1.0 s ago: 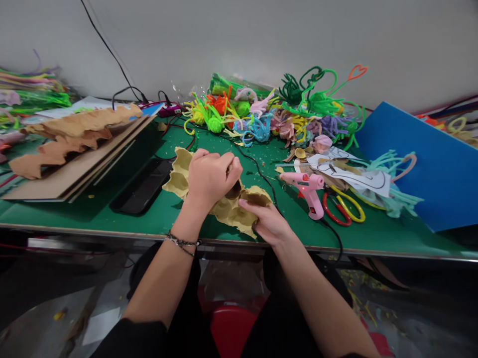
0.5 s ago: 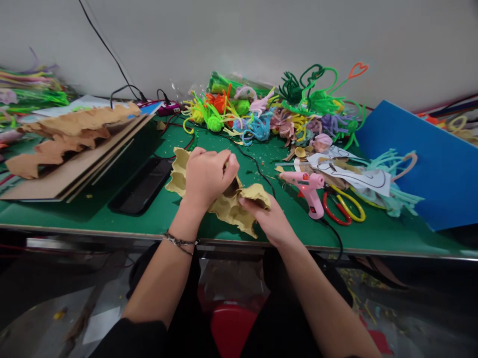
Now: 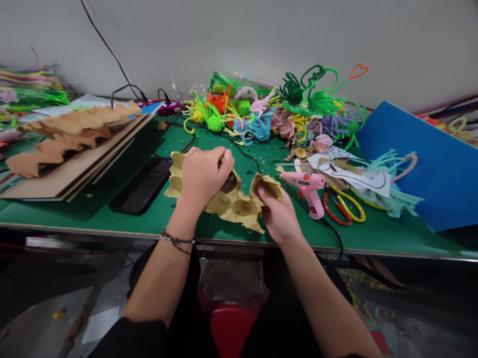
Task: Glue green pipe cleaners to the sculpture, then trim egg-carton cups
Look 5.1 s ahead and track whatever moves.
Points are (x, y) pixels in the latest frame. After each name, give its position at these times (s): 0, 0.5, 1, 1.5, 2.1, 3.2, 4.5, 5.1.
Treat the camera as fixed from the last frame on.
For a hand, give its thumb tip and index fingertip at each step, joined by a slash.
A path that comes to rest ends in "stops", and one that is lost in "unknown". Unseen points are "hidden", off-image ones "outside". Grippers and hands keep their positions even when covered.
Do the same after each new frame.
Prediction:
yellow egg carton section: (211, 195) (215, 193) (204, 187) (203, 188) (210, 194) (204, 194) (206, 194) (210, 200)
small brownish egg-carton cup: (267, 188) (287, 183) (301, 186) (256, 167) stops
left hand: (228, 153)/(219, 171) (223, 148)/(215, 167) (189, 138)/(186, 161) (217, 148)/(209, 169) (237, 159)/(229, 176) (226, 157)/(219, 175) (236, 164)/(228, 174) (245, 172)/(233, 186)
right hand: (257, 188)/(257, 183) (276, 180)/(276, 177) (289, 177)/(285, 176) (245, 197)/(242, 195) (234, 204)/(244, 213) (238, 212)/(259, 230) (233, 210)/(243, 213) (232, 222)/(253, 233)

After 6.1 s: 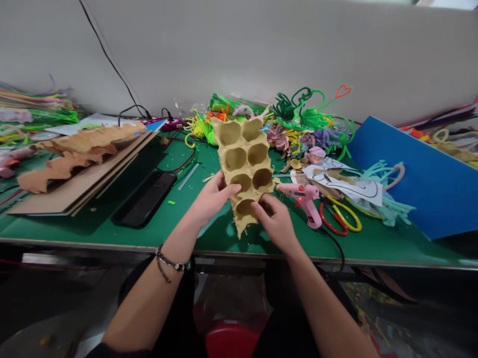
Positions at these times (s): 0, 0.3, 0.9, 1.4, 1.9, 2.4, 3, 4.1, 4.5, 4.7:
yellow egg carton section: (245, 163) (247, 159) (232, 164) (234, 166) (235, 166) (232, 165) (231, 165) (237, 174) stops
left hand: (241, 184)/(240, 172) (245, 185)/(241, 178) (256, 193)/(251, 182) (256, 192)/(249, 179) (256, 191)/(249, 183) (257, 187)/(250, 181) (256, 188)/(246, 179) (257, 190)/(254, 184) (260, 191)/(256, 186) (261, 190)/(258, 185)
right hand: (252, 202)/(260, 212) (255, 197)/(258, 203) (258, 197)/(258, 196) (254, 201)/(255, 200) (256, 196)/(264, 203) (256, 195)/(262, 201) (258, 194)/(262, 198) (260, 194)/(257, 198) (265, 195)/(268, 208) (267, 195)/(269, 208)

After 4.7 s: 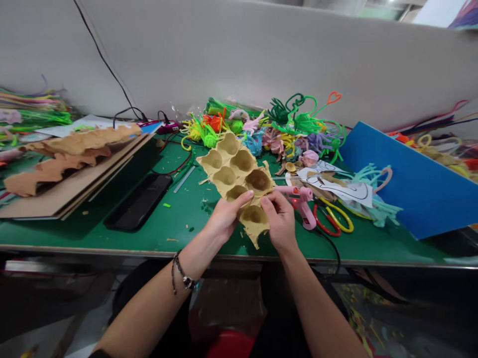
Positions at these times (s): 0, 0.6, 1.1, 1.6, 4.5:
yellow egg carton section: (235, 175) (225, 171) (225, 177) (222, 173) (227, 190)
left hand: (256, 193)/(253, 188) (247, 191)/(241, 180) (247, 191)/(240, 182) (246, 193)/(239, 183) unknown
right hand: (261, 198)/(264, 210) (250, 200)/(252, 206) (251, 199)/(252, 201) (250, 197)/(254, 204) (242, 213)/(239, 215)

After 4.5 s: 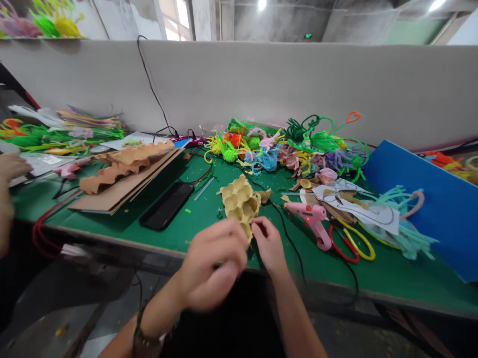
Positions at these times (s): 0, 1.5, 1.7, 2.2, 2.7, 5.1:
yellow egg carton section: (240, 202) (241, 195) (241, 192) (242, 196) (245, 198) (239, 179)
right hand: (252, 224)/(250, 227) (249, 211)/(241, 212) (248, 206)/(242, 206) (250, 206)/(240, 203) (252, 209)/(244, 207) unknown

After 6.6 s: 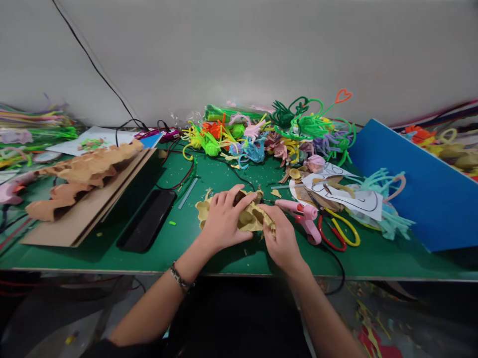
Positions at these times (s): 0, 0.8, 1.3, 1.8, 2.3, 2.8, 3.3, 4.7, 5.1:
yellow egg carton section: (228, 212) (231, 223) (227, 221) (227, 223) (224, 219) (224, 219) (223, 219) (222, 213) (213, 195)
round yellow egg-carton cup: hidden hidden hidden (255, 252) (257, 243) (257, 243) (254, 244) (264, 240) (283, 229)
left hand: (247, 230)/(255, 197) (248, 242)/(264, 213) (251, 251)/(261, 217) (247, 243)/(263, 225) (248, 234)/(262, 219) (248, 234)/(261, 220) (246, 232)/(261, 217) (243, 221)/(255, 203) (236, 200)/(242, 190)
right hand: (266, 220)/(256, 209) (257, 224)/(256, 229) (248, 227)/(255, 244) (247, 235)/(248, 247) (249, 237)/(252, 245) (248, 238)/(256, 249) (253, 237)/(252, 249) (256, 243)/(256, 241) (276, 239)/(278, 226)

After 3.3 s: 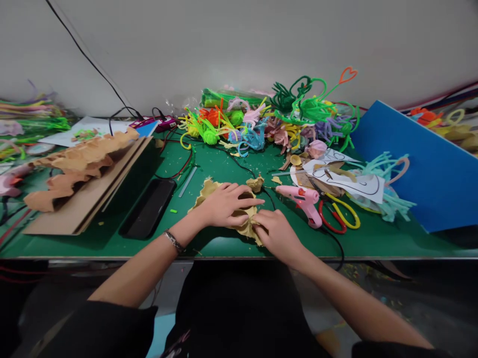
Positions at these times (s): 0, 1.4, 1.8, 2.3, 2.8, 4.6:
yellow egg carton section: (224, 206) (222, 200) (213, 183) stops
round yellow egg-carton cup: (255, 231) (265, 226) (284, 215) (251, 217) stops
left hand: (247, 217)/(262, 203) (244, 206)/(256, 188) (236, 187)/(242, 176) (223, 328)/(221, 325) (196, 350)/(190, 351) (215, 273)/(219, 277)
right hand: (255, 222)/(253, 233) (257, 226)/(257, 224) (278, 222)/(279, 210) (262, 215)/(264, 198) (290, 344)/(289, 348) unknown

